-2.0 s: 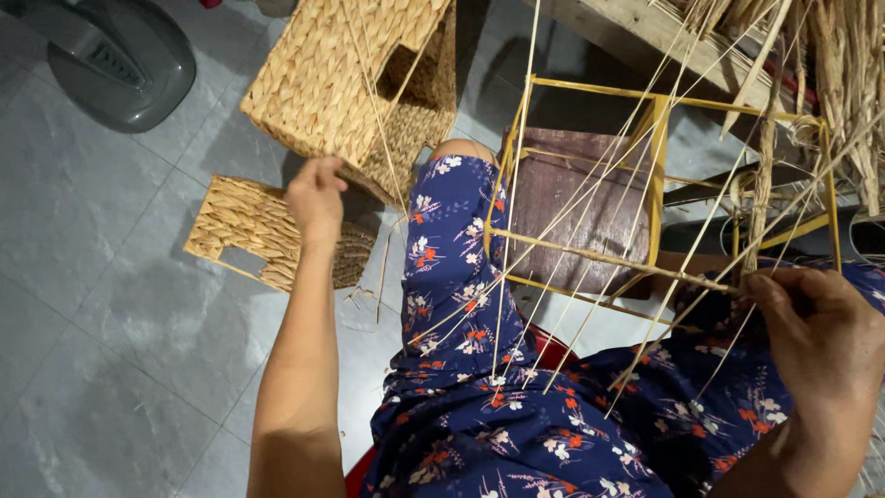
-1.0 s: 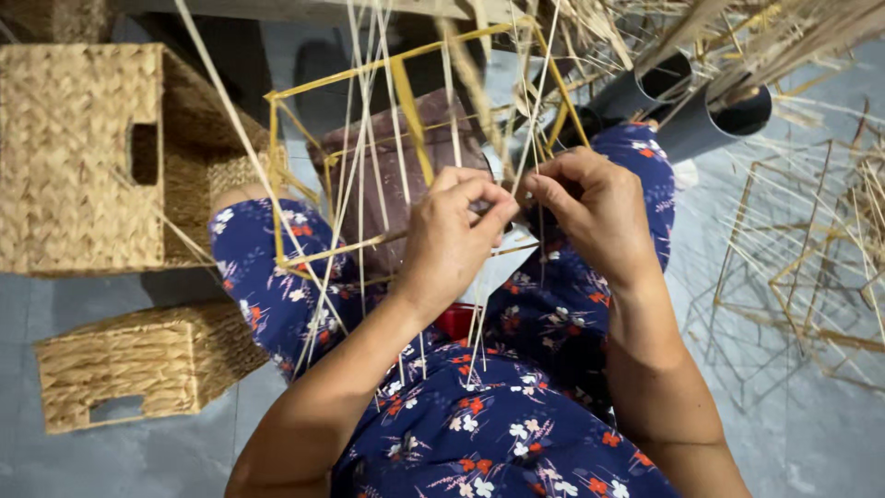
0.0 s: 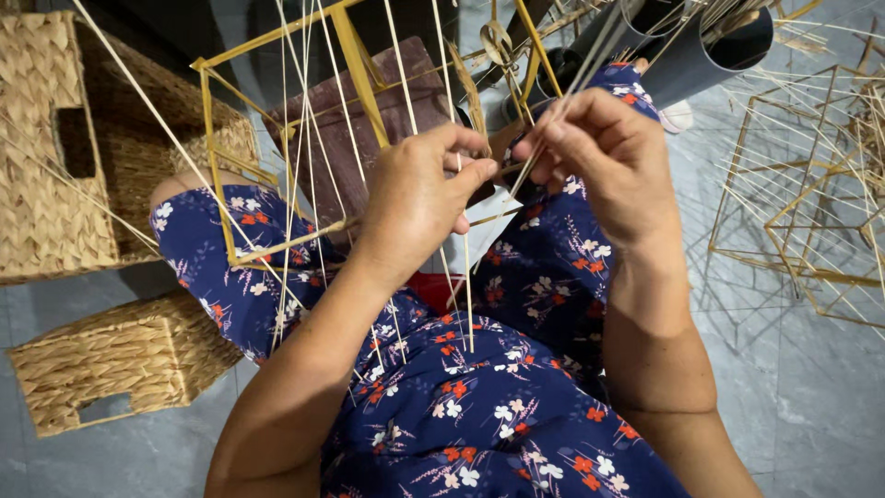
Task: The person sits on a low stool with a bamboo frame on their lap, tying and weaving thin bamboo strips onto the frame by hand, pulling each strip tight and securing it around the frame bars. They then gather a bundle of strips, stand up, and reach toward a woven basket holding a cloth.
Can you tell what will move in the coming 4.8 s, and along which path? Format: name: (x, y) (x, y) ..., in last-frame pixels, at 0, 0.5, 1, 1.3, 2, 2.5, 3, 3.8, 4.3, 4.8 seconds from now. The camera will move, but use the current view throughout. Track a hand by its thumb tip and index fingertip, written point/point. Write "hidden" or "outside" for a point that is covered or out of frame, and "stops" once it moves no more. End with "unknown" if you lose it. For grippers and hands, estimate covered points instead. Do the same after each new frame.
thin pale bamboo stick: (553, 122) (553, 113) (536, 112) (520, 130) (515, 152) (521, 138) (532, 128) (516, 128) (496, 139) (495, 139)
left hand: (495, 163)/(490, 150) (502, 171)/(502, 175) (508, 173)/(504, 179) (502, 169)/(499, 178) (501, 171)/(498, 183) (499, 171)/(497, 185) (499, 168)/(496, 176) (488, 164)/(372, 54) (481, 172)/(439, 102) (483, 165)/(484, 157)
right hand: (559, 125)/(552, 131) (577, 67)/(571, 73) (560, 61)/(555, 69) (553, 111)/(543, 100) (516, 152)/(508, 143) (517, 135)/(512, 136) (550, 104)/(537, 107) (513, 99)/(516, 90) (494, 140)/(504, 130) (493, 146)/(504, 143)

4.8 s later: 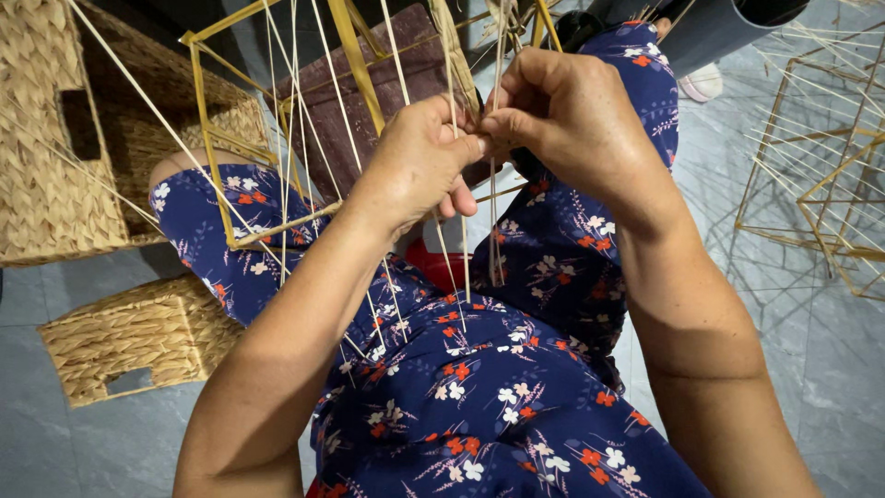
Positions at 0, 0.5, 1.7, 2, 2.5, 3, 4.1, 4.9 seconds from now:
thin pale bamboo stick: (495, 111) (493, 114) (493, 121) (491, 126) (493, 168) (493, 159) (491, 135) (489, 130)
tan dried binding strip: (459, 69) (456, 73) hidden hidden (556, 159) (519, 63) (505, 47) (587, 114)
left hand: (483, 139)/(486, 131) (477, 139)/(477, 128) (493, 139)/(497, 141) (489, 116)/(498, 141) (502, 160)/(480, 146) (501, 120)/(502, 141) (515, 126)/(508, 139) (503, 142)/(473, 60)
right hand: (493, 118)/(505, 114) (492, 103)/(501, 101) (480, 145)/(472, 120) (545, 168)/(546, 167) (551, 128)/(526, 149) (531, 167)/(530, 120) (519, 164)/(515, 105) (587, 80)/(553, 83)

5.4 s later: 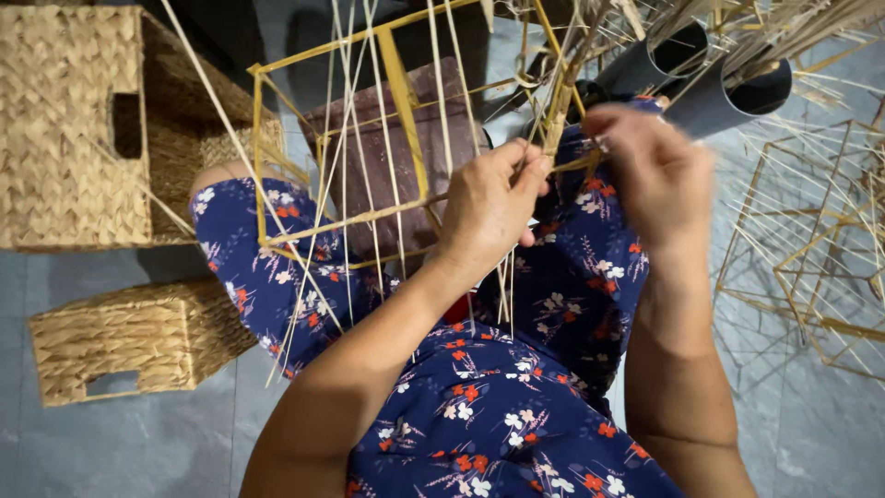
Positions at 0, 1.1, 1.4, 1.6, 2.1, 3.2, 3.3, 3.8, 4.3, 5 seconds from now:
yellow rectangular basket frame: (412, 141) (433, 124) (439, 117) (439, 116) (433, 121) (410, 147) (413, 144) (411, 149) (409, 151) (407, 142)
thin pale bamboo stick: (512, 187) (521, 164) (520, 148) (521, 147) (517, 155) (510, 169) (513, 170) (511, 164) (505, 158) (505, 173)
thin pale bamboo stick: hidden (87, 146) (112, 147) (144, 154) (154, 157) (577, 200) (578, 191) (760, 153) (658, 158) (541, 164)
tan dried binding strip: (560, 104) (568, 85) (573, 78) (571, 78) (567, 81) (554, 111) (550, 112) (538, 112) (521, 98) (523, 120)
left hand: (548, 162)/(550, 169) (147, 190)/(143, 198) (167, 187)/(165, 195) (154, 194)/(162, 199) (181, 208)/(178, 211) (536, 222)/(523, 180) (526, 184)/(507, 134) (536, 173)/(525, 181) (528, 165)/(520, 171) (527, 161)/(516, 153)
right hand: (612, 123)/(593, 116) (576, 143)/(574, 146) (580, 140)/(579, 147) (582, 144)/(580, 149) (575, 142)/(576, 148) (589, 150)/(553, 158) (584, 144)/(548, 153) (869, 66)/(772, 99) outside/(584, 36) (535, 102)/(538, 99)

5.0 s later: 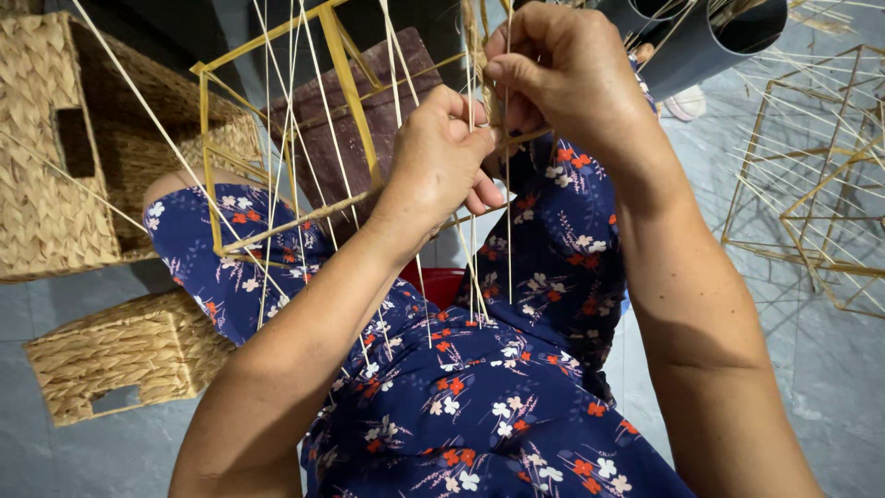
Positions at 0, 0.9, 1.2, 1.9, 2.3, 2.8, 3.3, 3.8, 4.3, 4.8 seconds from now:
yellow rectangular basket frame: (359, 122) (360, 129) (360, 126) (358, 125) (360, 128) (357, 124) (357, 126) (356, 127) (386, 109) (358, 110)
thin pale bamboo stick: (472, 145) (467, 128) (470, 119) hidden hidden hidden hidden hidden hidden hidden
thin pale bamboo stick: (507, 131) (510, 121) (503, 135) (498, 130) (501, 129) (505, 141) (504, 142) (470, 146) (496, 118) (475, 167)
tan dried binding strip: (484, 83) hidden hidden (524, 115) (530, 171) (567, 167) (575, 108) (567, 83) (558, 57) (548, 28)
left hand: (493, 129)/(481, 122) (502, 137)/(519, 137) (499, 119)/(505, 142) (524, 138)/(506, 131) (516, 145)/(512, 168) (469, 133)/(471, 117) (529, 134)/(527, 146) (524, 116)/(521, 127) (230, 182)/(207, 181) (146, 209)/(154, 206)
right hand: (493, 61)/(497, 57) (495, 147)/(487, 118) (526, 172)/(518, 173) (590, 108)/(553, 122) (539, 189)/(541, 159) (576, 153)/(565, 175) (602, 79)/(562, 96) (528, 134)/(535, 95) (558, 94)/(567, 108) (540, 88)/(559, 73)

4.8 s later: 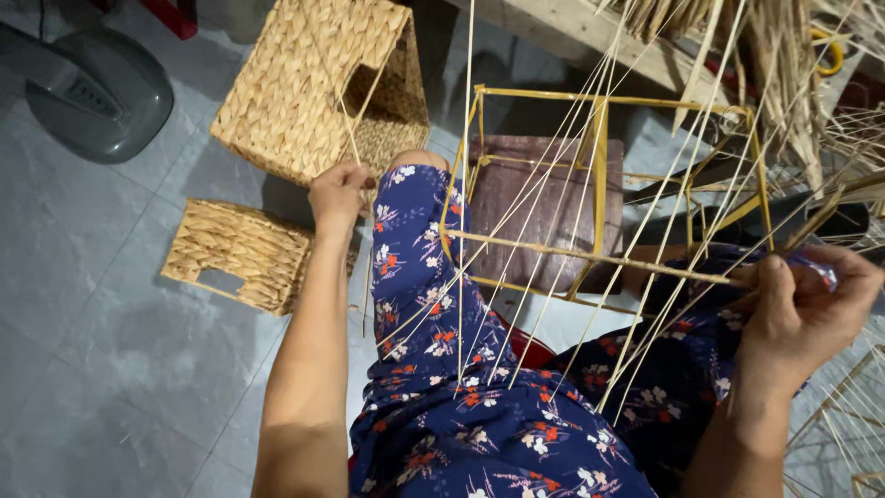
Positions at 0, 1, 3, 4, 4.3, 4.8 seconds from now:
yellow rectangular basket frame: (600, 191) (602, 206) (613, 204) (609, 200) (596, 201) (588, 200)
thin pale bamboo stick: (684, 284) (702, 275) (708, 259) (707, 251) (698, 253) hidden
thin pale bamboo stick: (348, 131) (743, 313) hidden (719, 296) (714, 294) (722, 285)
tan dried binding strip: (816, 221) (800, 257) (741, 249) (741, 236) hidden hidden
left hand: (362, 163)/(365, 164) (727, 312)/(741, 260) (728, 270)/(713, 272) (724, 264)/(715, 253) (719, 273)/(722, 267) (725, 280)/(714, 291)
right hand: (777, 256)/(805, 256) (773, 294)/(743, 282) unknown

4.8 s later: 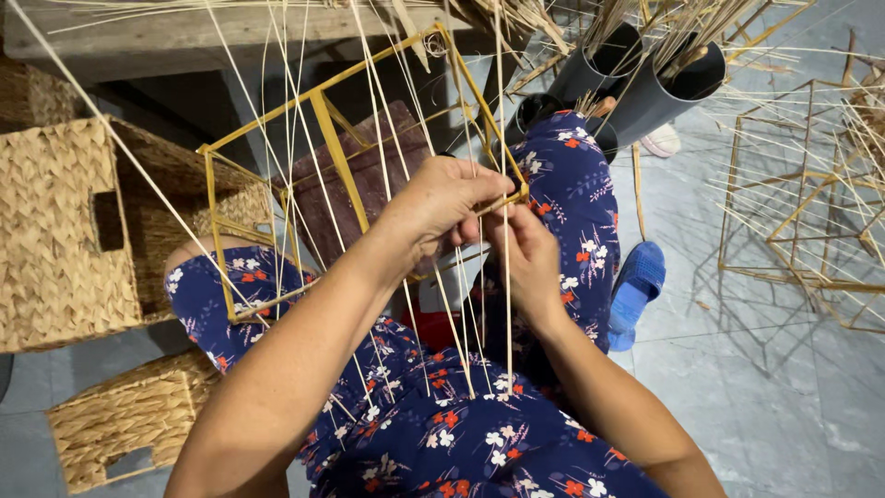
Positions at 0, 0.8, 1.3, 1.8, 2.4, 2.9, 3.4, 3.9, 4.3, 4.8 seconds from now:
thin pale bamboo stick: (505, 187) (501, 192) (507, 180) (505, 197) (496, 194) (495, 195) (496, 192) (496, 150) (505, 151) (508, 172)
tan dried binding strip: hidden (490, 151) (520, 225) (548, 207) (518, 171) (508, 188) (511, 204) (513, 193) (514, 192) (523, 205)
flat tan dried strip: hidden hidden hidden hidden hidden hidden hidden hidden outside (558, 86)
left hand: (502, 181)/(504, 194) (507, 198)/(498, 184) (515, 203)/(507, 213) (494, 190)/(495, 182) (516, 191)/(505, 181) (511, 180)/(500, 186) (506, 194)/(500, 208) (510, 190)/(505, 202) (513, 191)/(508, 204) (508, 201)/(518, 198)
right hand: (498, 219)/(488, 212) (517, 140)/(508, 168) (535, 222)/(534, 206) (560, 195)/(557, 217) (535, 147)/(529, 163) (526, 189)/(514, 174) (557, 68)/(547, 69) (501, 18)/outside outside (676, 108)/(681, 79)

